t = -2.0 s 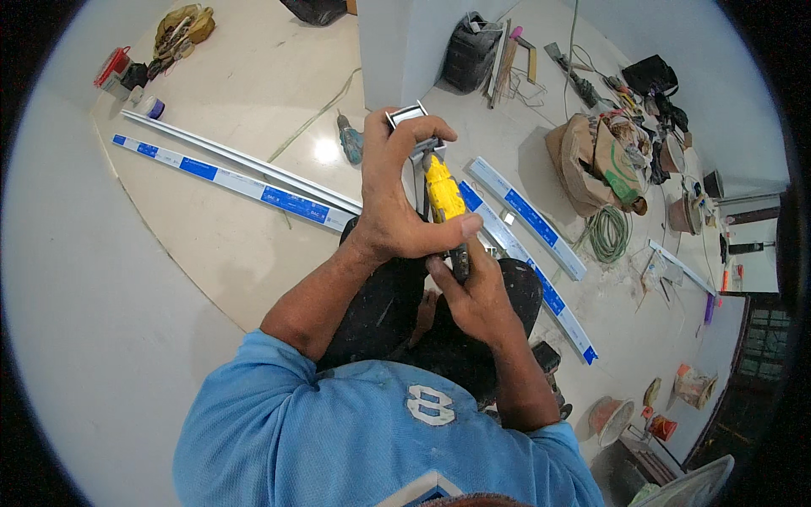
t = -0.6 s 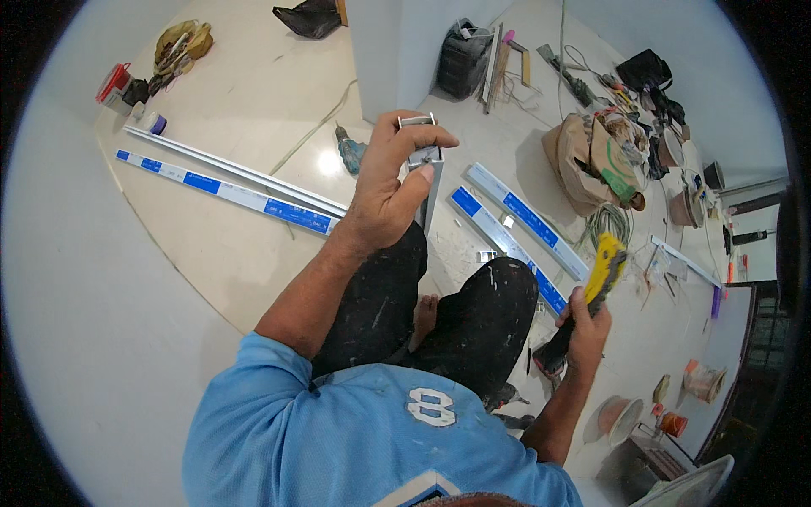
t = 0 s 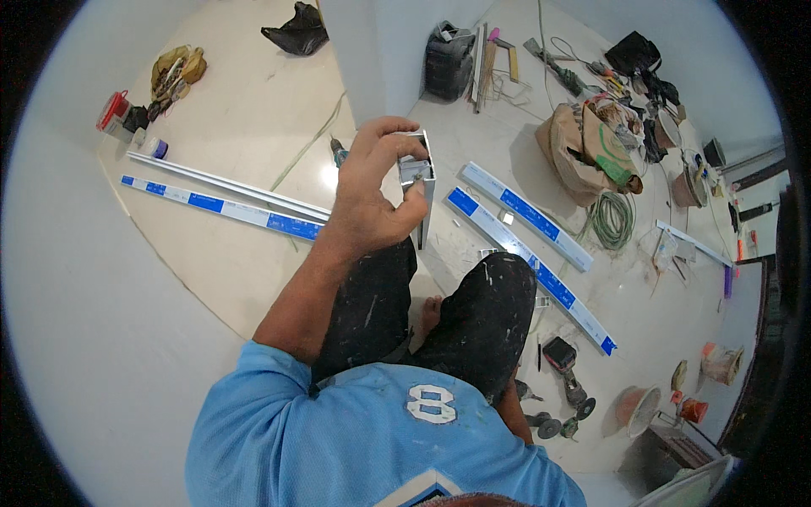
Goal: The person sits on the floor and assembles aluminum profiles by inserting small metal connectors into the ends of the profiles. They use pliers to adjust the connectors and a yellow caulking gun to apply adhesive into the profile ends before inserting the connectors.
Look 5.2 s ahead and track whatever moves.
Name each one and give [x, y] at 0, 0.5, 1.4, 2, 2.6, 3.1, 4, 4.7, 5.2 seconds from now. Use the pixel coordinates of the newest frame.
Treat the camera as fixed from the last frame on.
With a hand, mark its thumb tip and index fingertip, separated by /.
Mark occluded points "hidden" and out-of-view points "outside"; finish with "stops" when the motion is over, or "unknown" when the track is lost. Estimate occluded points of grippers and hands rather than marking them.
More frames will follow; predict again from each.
hollow aluminum profile with blue-and-white film: [424, 203] [421, 199] [468, 210] [456, 219] [465, 220] [463, 218] [450, 210] [434, 194] [481, 190]
small metal connector bracket: [413, 170] [408, 158] [475, 195] [551, 207] [534, 224] [572, 229] [590, 233] [568, 228] [524, 179]
left hand: [409, 182]/[416, 147] [402, 168]/[406, 141] [467, 218]/[484, 217] [457, 227]/[458, 183] [456, 221]/[475, 205] [448, 192]/[482, 167] [440, 165]/[455, 115] [457, 175]/[431, 98] [500, 212]/[499, 152]
right hand: [482, 341]/[485, 341] [468, 346]/[469, 345] [491, 201]/[484, 177] [571, 186]/[559, 185] [555, 212]/[531, 207] [586, 227]/[561, 206] [600, 236]/[575, 229] [588, 229]/[557, 220] [535, 168]/[529, 157]

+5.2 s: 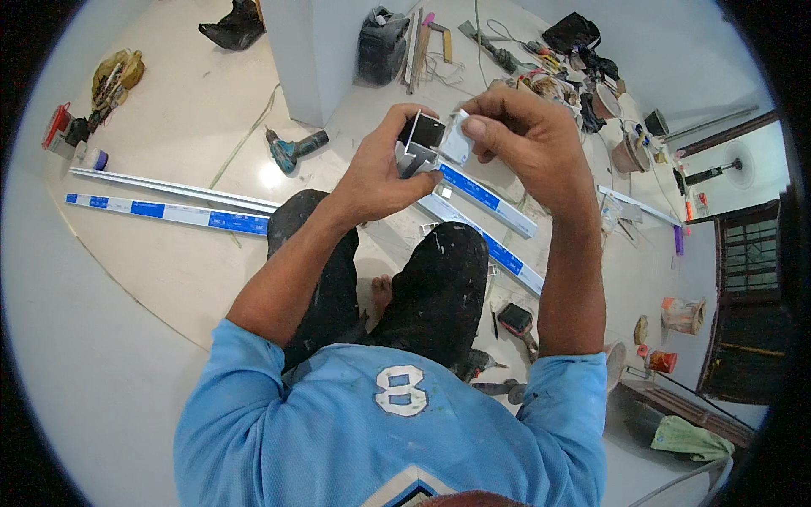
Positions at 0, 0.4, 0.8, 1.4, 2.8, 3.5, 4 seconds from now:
hollow aluminum profile with blue-and-white film: [416, 155] [432, 149] [439, 146] [442, 152] [381, 220] [404, 211] [415, 212]
small metal connector bracket: [457, 137] [450, 126] [456, 128] [461, 135] [395, 204] [423, 215] [435, 214]
left hand: [436, 174]/[431, 118] [447, 169]/[454, 112] [451, 167]/[458, 111] [449, 176]/[465, 120] [392, 212]/[405, 185] [417, 223]/[424, 183] [408, 189]/[433, 185]
right hand: [468, 124]/[462, 117] [460, 113]/[467, 116] [462, 115]/[477, 113] [464, 123]/[483, 128] [426, 204]/[424, 199] [427, 254]/[451, 209] [440, 246]/[460, 212]

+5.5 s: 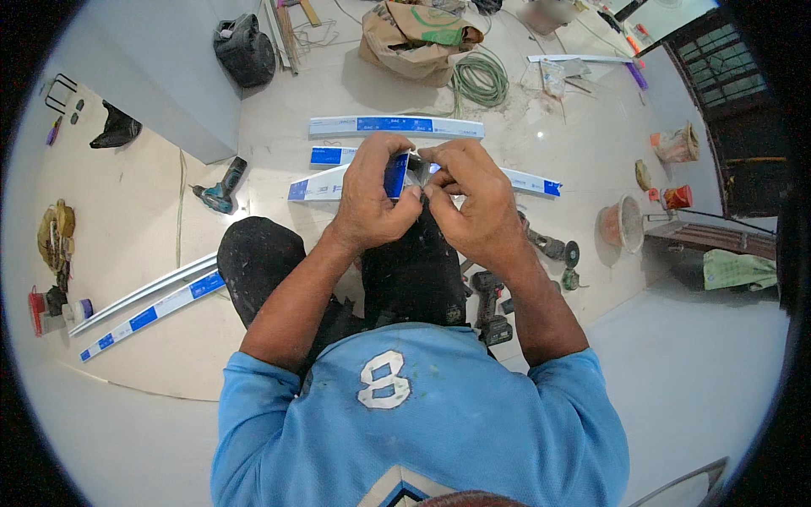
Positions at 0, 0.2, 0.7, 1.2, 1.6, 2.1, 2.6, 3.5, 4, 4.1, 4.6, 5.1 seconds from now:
hollow aluminum profile with blue-and-white film: [332, 185] [347, 180] [374, 176] [396, 163] [473, 166] [510, 112] [292, 142] [285, 202] [283, 204] [273, 234] stops
small metal connector bracket: [417, 171] [413, 174] [414, 176] [428, 180] [437, 180] [414, 185] [442, 189] [443, 185] [452, 190] [474, 195] [434, 145] [424, 152]
left hand: [408, 189]/[406, 147] [406, 189]/[403, 148] [406, 195]/[408, 144] [413, 207]/[434, 157] [425, 208]/[440, 157] [391, 204]/[387, 171] [327, 176]/[333, 141] [329, 195]/[335, 176] [331, 207]/[330, 191] [329, 208]/[329, 189] [434, 146]/[418, 150] [427, 151]/[427, 164]
right hand: [436, 185]/[432, 160] [433, 180]/[431, 160] [420, 199]/[417, 177] [431, 196]/[428, 186] [441, 181]/[430, 184] [427, 174]/[407, 171] [462, 184]/[434, 178] [462, 182]/[446, 179] [465, 191]/[453, 188] [485, 197]/[475, 194] [441, 153]/[434, 152] [435, 279]/[446, 268]

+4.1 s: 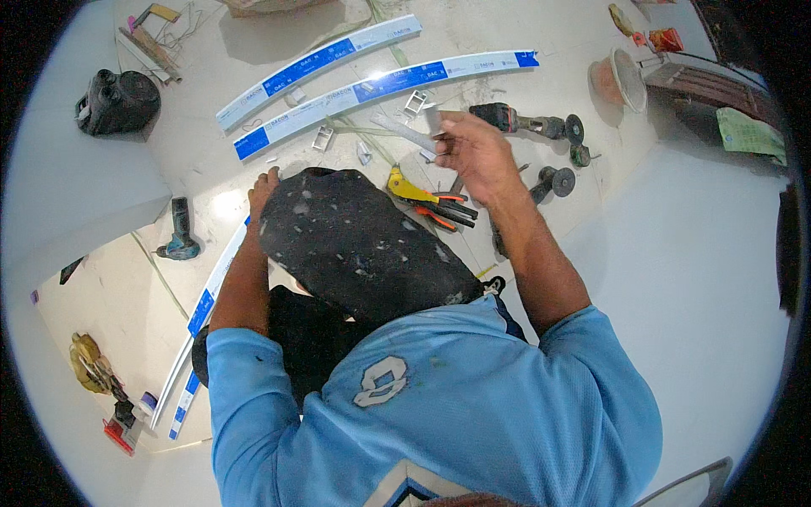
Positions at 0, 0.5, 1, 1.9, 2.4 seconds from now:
small metal connector bracket: [433, 120] [348, 89] [335, 111] [293, 119] [313, 99]
orange-handled pliers: [435, 214] [435, 214] [435, 214] [429, 208] [425, 193]
left hand: [287, 188]/[277, 169] [345, 97]/[333, 104] [337, 110]/[349, 122] [300, 114]/[297, 109] [321, 114]/[297, 88]
right hand: [448, 119]/[434, 117] [363, 95]/[355, 94] [431, 210]/[437, 193] [435, 206]/[437, 194] [408, 194]/[409, 179]

